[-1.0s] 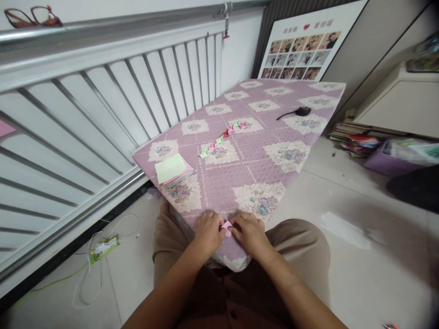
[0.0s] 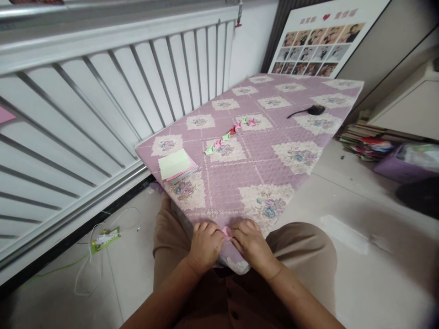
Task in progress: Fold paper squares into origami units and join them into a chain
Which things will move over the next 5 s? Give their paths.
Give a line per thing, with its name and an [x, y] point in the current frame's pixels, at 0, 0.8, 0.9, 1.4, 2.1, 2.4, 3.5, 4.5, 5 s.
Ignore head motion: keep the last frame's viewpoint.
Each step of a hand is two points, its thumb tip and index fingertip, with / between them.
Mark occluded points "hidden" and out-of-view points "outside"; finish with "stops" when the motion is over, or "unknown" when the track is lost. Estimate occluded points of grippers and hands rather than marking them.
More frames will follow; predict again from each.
pink origami unit: [227, 233] [226, 229] [226, 229] [225, 229] [223, 227] [226, 229] [230, 224] [226, 228] [223, 227]
left hand: [224, 236]/[224, 238] [223, 229]/[219, 235] [223, 228]/[219, 235] [223, 228]/[218, 229] [223, 230]/[217, 229] [220, 232]/[217, 231] [219, 222]/[220, 225] [211, 231]/[219, 228] [220, 227]/[223, 228]
right hand: [230, 234]/[228, 234] [230, 226]/[235, 233] [230, 226]/[235, 234] [229, 225]/[235, 232] [228, 223]/[230, 208] [236, 230]/[233, 222] [238, 223]/[237, 228] [234, 227]/[231, 226] [227, 225]/[224, 226]

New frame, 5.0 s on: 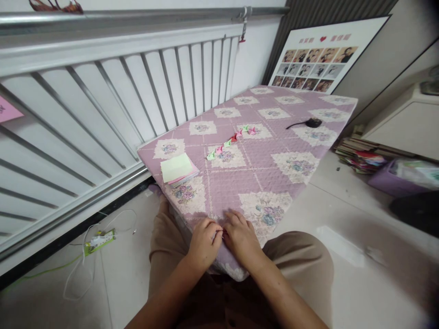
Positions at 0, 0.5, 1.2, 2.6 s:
pink origami unit: [223, 232] [227, 234] [228, 232] [245, 183]
left hand: [219, 232]/[223, 233] [219, 234]/[222, 234] [216, 238]/[222, 228] [223, 187]/[227, 180]
right hand: [227, 231]/[224, 231] [230, 235]/[226, 229] [246, 228]/[240, 224] [257, 195]/[252, 196]

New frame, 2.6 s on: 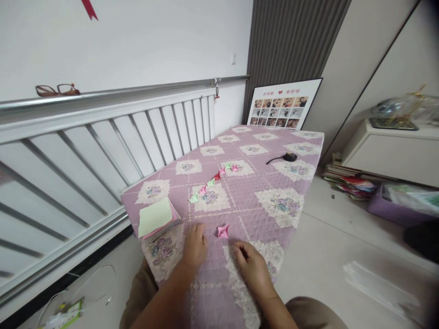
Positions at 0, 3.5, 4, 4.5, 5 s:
pink origami unit: [223, 231] [232, 173] [232, 174] stops
right hand: [237, 248]/[233, 248] [232, 176]/[235, 174] [232, 176]/[235, 174] [234, 196]/[238, 189] [224, 258]/[229, 241]

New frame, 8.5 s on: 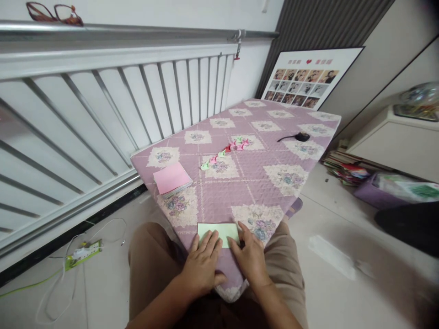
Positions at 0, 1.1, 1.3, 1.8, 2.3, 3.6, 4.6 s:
light green paper square: [218, 235] [216, 233] [218, 234] [221, 246] [224, 256] [226, 246] [226, 244]
left hand: [227, 277]/[224, 240] [202, 247]/[202, 229] [202, 244]/[204, 233] [217, 269]/[219, 268] [214, 256]/[218, 252] [215, 250]/[211, 256] [219, 264]/[229, 254]
right hand: [233, 236]/[239, 222] [229, 243]/[227, 231] [216, 249]/[213, 238] [228, 250]/[222, 247] [233, 254]/[226, 250] [236, 248]/[241, 259] [230, 273]/[225, 252]

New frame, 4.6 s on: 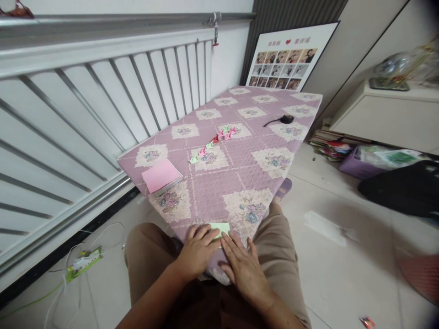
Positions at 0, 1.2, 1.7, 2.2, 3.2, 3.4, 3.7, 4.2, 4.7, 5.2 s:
light green paper square: [219, 232] [221, 238] [214, 237] [213, 236] [212, 232] [213, 231] [213, 232] [214, 231] [208, 235] [216, 231]
left hand: [215, 251]/[223, 241] [205, 250]/[204, 226] [206, 240]/[209, 235] [197, 240]/[199, 231] [194, 242]/[193, 244] [201, 247]/[205, 241] [198, 251]/[205, 242] [196, 247]/[201, 243] [187, 232]/[193, 226] [207, 248]/[213, 239]
right hand: [225, 258]/[219, 240] [229, 240]/[235, 247] [234, 239]/[233, 236] [216, 249]/[214, 250] [213, 237]/[220, 243] [215, 237]/[220, 242] [214, 241]/[213, 241] [211, 245]/[211, 244] [221, 227]/[223, 225] [226, 229]/[224, 229]

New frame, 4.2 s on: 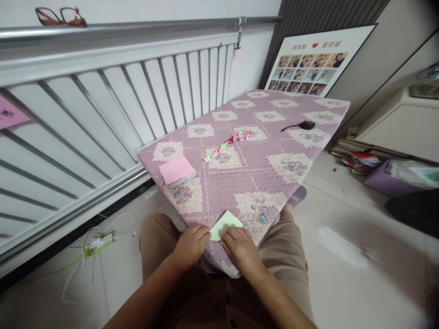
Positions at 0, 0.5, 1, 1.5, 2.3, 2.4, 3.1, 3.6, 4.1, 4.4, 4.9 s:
left hand: [207, 240]/[212, 236] [202, 222]/[208, 217] [217, 242]/[224, 235] [219, 232]/[218, 233] [214, 227]/[209, 230] [214, 227]/[210, 229] [219, 239]/[226, 232] [205, 241]/[214, 232] [230, 251]/[234, 236] [228, 252]/[232, 236] [221, 252]/[226, 236]
right hand: [221, 240]/[221, 238] [233, 222]/[235, 221] [238, 226]/[236, 226] [232, 238]/[231, 237] [230, 228]/[236, 234] [230, 228]/[237, 234] [228, 238]/[225, 230] [239, 245]/[234, 235] [241, 241]/[235, 235] [238, 221]/[238, 215] [234, 233]/[231, 235]

